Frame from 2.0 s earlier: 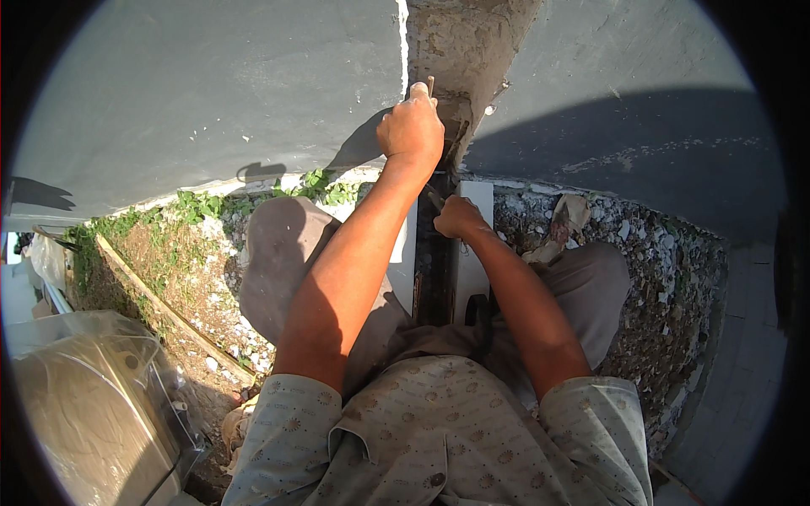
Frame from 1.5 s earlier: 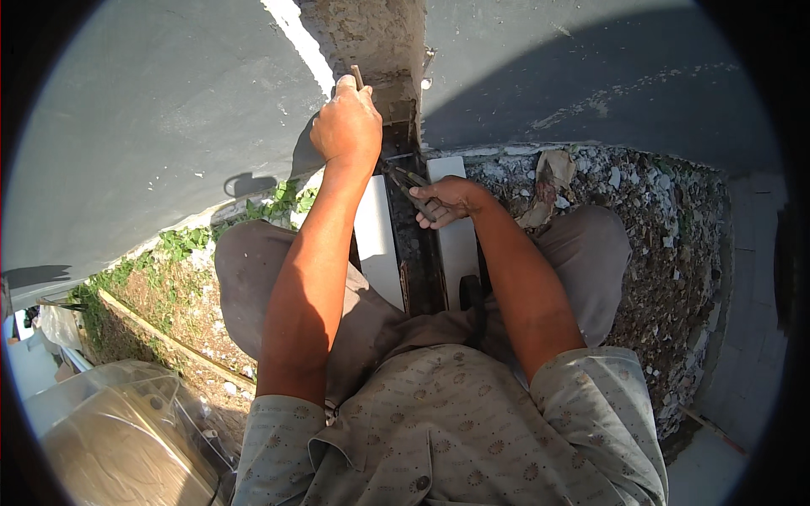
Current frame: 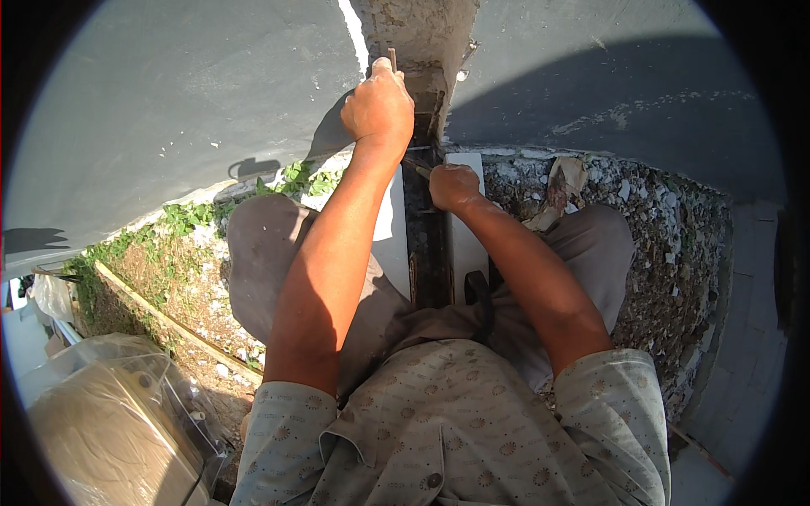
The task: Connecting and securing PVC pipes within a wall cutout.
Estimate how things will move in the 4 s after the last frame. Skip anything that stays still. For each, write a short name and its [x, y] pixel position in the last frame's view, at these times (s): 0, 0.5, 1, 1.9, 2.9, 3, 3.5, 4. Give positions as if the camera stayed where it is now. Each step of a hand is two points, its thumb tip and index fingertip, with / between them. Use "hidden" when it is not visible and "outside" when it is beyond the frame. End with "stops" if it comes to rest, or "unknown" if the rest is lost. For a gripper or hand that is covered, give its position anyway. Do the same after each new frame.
right hand: [442, 184]/[443, 178] [433, 185]/[446, 165] [441, 183]/[455, 159] [435, 197]/[446, 192] [436, 193]/[441, 195] [433, 192]/[435, 195] [435, 208]/[447, 179] [443, 187]/[445, 166]

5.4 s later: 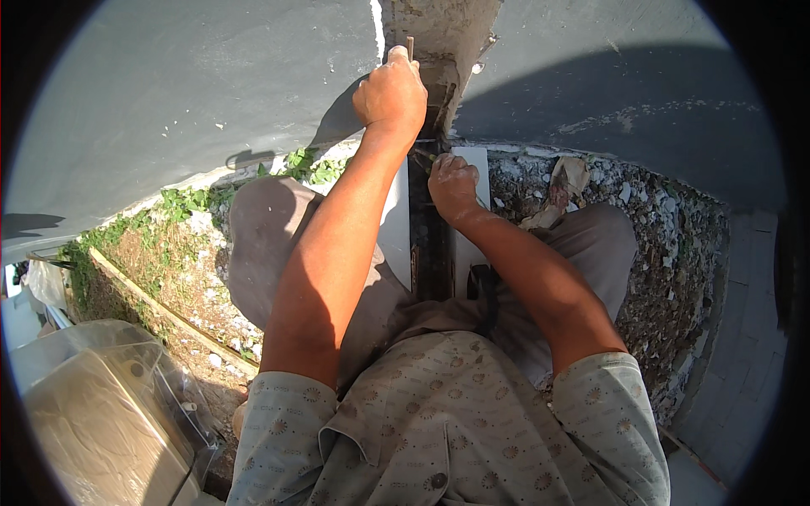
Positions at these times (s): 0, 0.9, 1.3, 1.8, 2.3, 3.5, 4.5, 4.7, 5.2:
metal pliers: [425, 161] [435, 180] [433, 174] [428, 164] [428, 188] [427, 184] [432, 181] stops
right hand: [444, 178]/[448, 160] [427, 185]/[434, 193] [421, 194]/[435, 191] [441, 176]/[449, 171] [415, 193]/[424, 204] [427, 183]/[419, 191] [424, 189]/[434, 200] [426, 207]/[444, 178] [439, 172]/[431, 188]

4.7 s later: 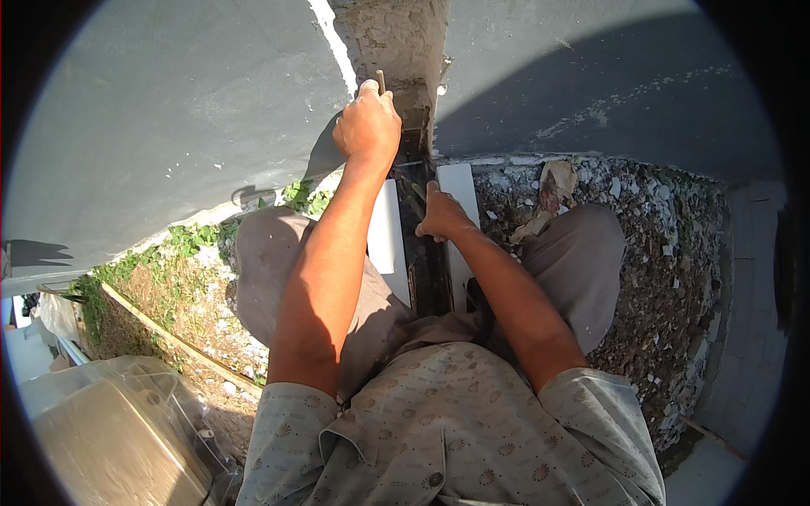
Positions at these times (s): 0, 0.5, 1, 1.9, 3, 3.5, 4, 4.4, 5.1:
metal pliers: [416, 199] [416, 198] [415, 202] [426, 203] [558, 195] hidden hidden hidden [559, 222]
thin tie wire strands: hidden hidden hidden hidden [418, 192] [591, 154] [409, 113] [479, 78] [420, 148]
rusty steel rebar rod: [381, 83] [381, 91] [382, 90] [386, 111] stops
left hand: [391, 96]/[376, 96] [389, 96]/[373, 93] [391, 98]/[376, 94] [396, 205]/[402, 210] [394, 220]/[380, 230] [529, 201]/[522, 211] [398, 117]/[394, 100] [353, 126]/[352, 128] [416, 143]/[415, 156]
right hand: [418, 227]/[433, 198] [427, 192]/[422, 209] [426, 209]/[424, 217] [441, 207]/[438, 218] [585, 203]/[578, 195] [609, 167]/[577, 147] [434, 113]/[427, 105] [398, 114]/[386, 111] [426, 145]/[418, 146]

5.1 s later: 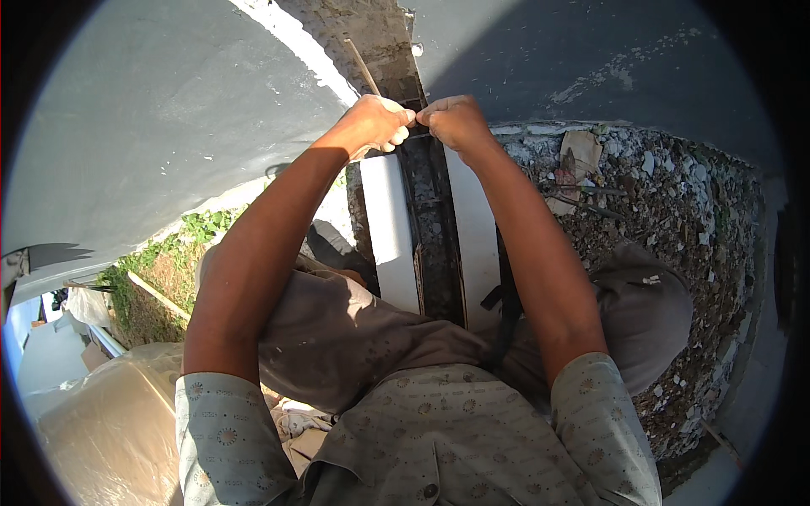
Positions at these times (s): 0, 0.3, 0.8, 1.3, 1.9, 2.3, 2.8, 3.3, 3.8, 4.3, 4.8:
thin tie wire strands: [416, 119] [421, 132] [421, 131] [462, 178] hidden hidden hidden hidden hidden hidden hidden
left hand: [410, 114]/[412, 128] [415, 140]/[421, 150] [410, 129]/[416, 135] [405, 145]/[393, 155] [387, 162]/[377, 154] [391, 172]/[377, 160] [390, 176]/[380, 163] [392, 177]/[384, 164] [393, 175]/[384, 163] [395, 174]/[382, 157] [393, 166]/[378, 157]
right hand: [423, 115]/[414, 117] [431, 129]/[431, 128] [432, 122]/[428, 122] [435, 149]/[426, 141] [427, 173]/[428, 168] [413, 172]/[416, 162] [417, 166]/[420, 158] [413, 162]/[415, 154] [417, 164]/[416, 157] [410, 169]/[411, 163] [415, 170]/[419, 170]

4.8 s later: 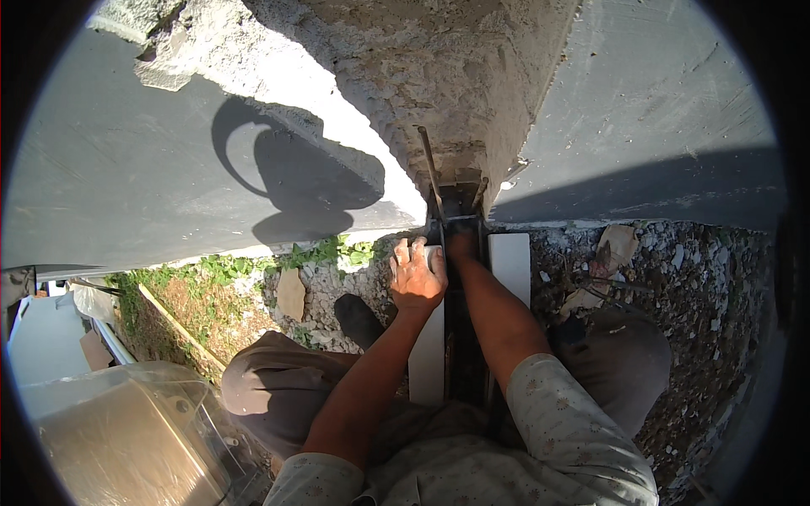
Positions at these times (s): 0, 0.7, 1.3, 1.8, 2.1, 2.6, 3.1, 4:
right hand: [448, 237]/[452, 237] [447, 228]/[450, 223] [451, 229]/[447, 225] [442, 229]/[438, 232] [437, 229]/[435, 232] [436, 230]/[434, 234] [432, 231]/[433, 234] [448, 231]/[452, 230]

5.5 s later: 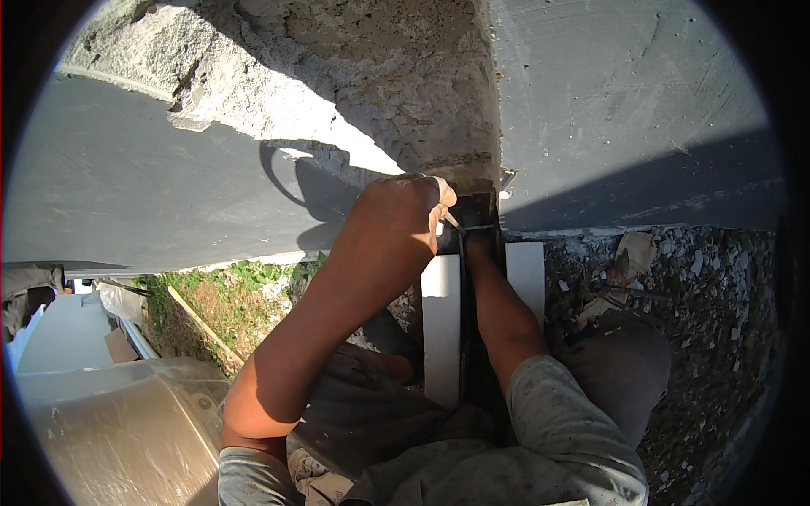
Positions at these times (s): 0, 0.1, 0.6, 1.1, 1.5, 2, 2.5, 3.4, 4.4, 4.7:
left hand: [441, 207]/[444, 198] [441, 213]/[444, 206] [435, 222]/[447, 214] [436, 225]/[445, 215] [439, 221]/[441, 218] [438, 218]/[446, 213] [439, 224]/[445, 216] [451, 230]/[451, 221] [437, 212]/[441, 212] [435, 206]/[438, 205]
right hand: [467, 235]/[471, 237] [467, 233]/[471, 235] [468, 241]/[471, 242] [468, 233]/[472, 234] [469, 230]/[474, 231] [471, 227]/[477, 227] [473, 228]/[479, 227] [488, 236]/[492, 235] [479, 224]/[472, 229] [478, 248]/[478, 257]

